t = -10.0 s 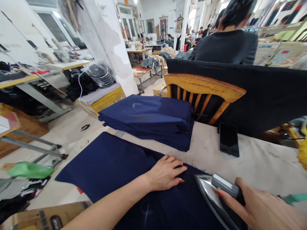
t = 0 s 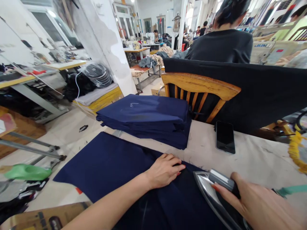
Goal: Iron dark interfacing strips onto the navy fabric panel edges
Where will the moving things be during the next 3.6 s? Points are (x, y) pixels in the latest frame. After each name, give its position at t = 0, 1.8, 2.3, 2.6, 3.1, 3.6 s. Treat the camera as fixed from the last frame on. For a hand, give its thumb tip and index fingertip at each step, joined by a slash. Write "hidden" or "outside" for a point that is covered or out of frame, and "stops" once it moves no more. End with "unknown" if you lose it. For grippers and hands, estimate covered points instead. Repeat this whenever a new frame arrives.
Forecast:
steam iron: (224, 201) (239, 217) outside outside outside outside
navy fabric panel: (132, 180) (132, 185) (142, 187) (146, 191) (147, 191) (146, 187)
left hand: (180, 174)/(186, 167) (184, 179)/(188, 168) (182, 172)/(184, 159) (174, 159)/(180, 153) (198, 184)/(207, 187) (228, 203)/(225, 196)
right hand: (221, 186)/(231, 188) (255, 227)/(235, 206) unknown

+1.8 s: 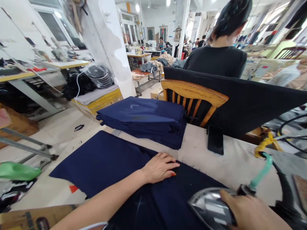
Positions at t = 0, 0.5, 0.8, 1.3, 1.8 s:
steam iron: (223, 210) (259, 225) outside outside outside
navy fabric panel: (129, 179) (138, 180) (142, 183) stops
left hand: (177, 175)/(181, 166) (175, 168)/(178, 157) (168, 157)/(174, 151) (188, 178)/(196, 181) (214, 197)/(212, 191)

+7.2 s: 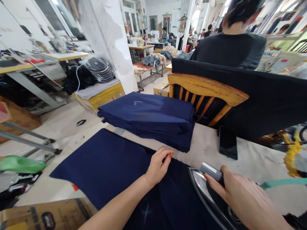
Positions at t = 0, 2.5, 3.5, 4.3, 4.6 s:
steam iron: (217, 199) hidden outside outside outside
navy fabric panel: (130, 178) (153, 195) (151, 188) (158, 194) (151, 188)
left hand: (171, 155)/(176, 154) (190, 170)/(198, 166) (233, 209)/(228, 201) (242, 221)/(238, 218) (244, 224)/(241, 210)

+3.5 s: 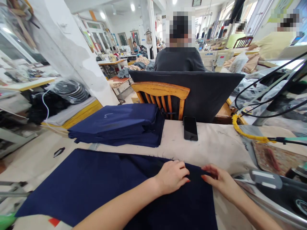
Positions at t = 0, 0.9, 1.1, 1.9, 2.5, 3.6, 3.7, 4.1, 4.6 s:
steam iron: (273, 198) (273, 198) (274, 198) (270, 196) (270, 196) (262, 215) (252, 213) hidden hidden
navy fabric panel: (120, 188) (119, 189) (118, 188) (121, 186) (124, 186) (124, 185) (123, 186) (116, 185) (107, 186)
left hand: (189, 182)/(187, 177) (189, 187)/(188, 186) (197, 190)/(195, 180) (193, 171)/(191, 171) (195, 175)/(197, 172) (198, 195)/(204, 193) (202, 203)/(204, 193) (176, 201)/(180, 193) (151, 168)/(157, 163)
right hand: (203, 175)/(201, 173) (234, 211)/(219, 210) (273, 188)/(258, 177) (254, 180)/(255, 169) (254, 179)/(253, 169) (252, 199)/(263, 201) (243, 201)/(255, 202) unknown

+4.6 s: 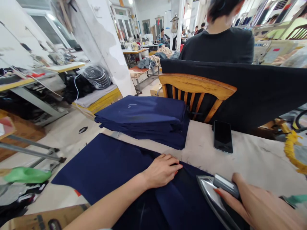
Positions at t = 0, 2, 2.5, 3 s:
steam iron: hidden hidden (255, 224) outside
navy fabric panel: (130, 180) (133, 181) (137, 189) (143, 192)
left hand: (177, 172)/(183, 168) (182, 178)/(185, 168) (176, 165)/(178, 150) (180, 167)/(186, 158)

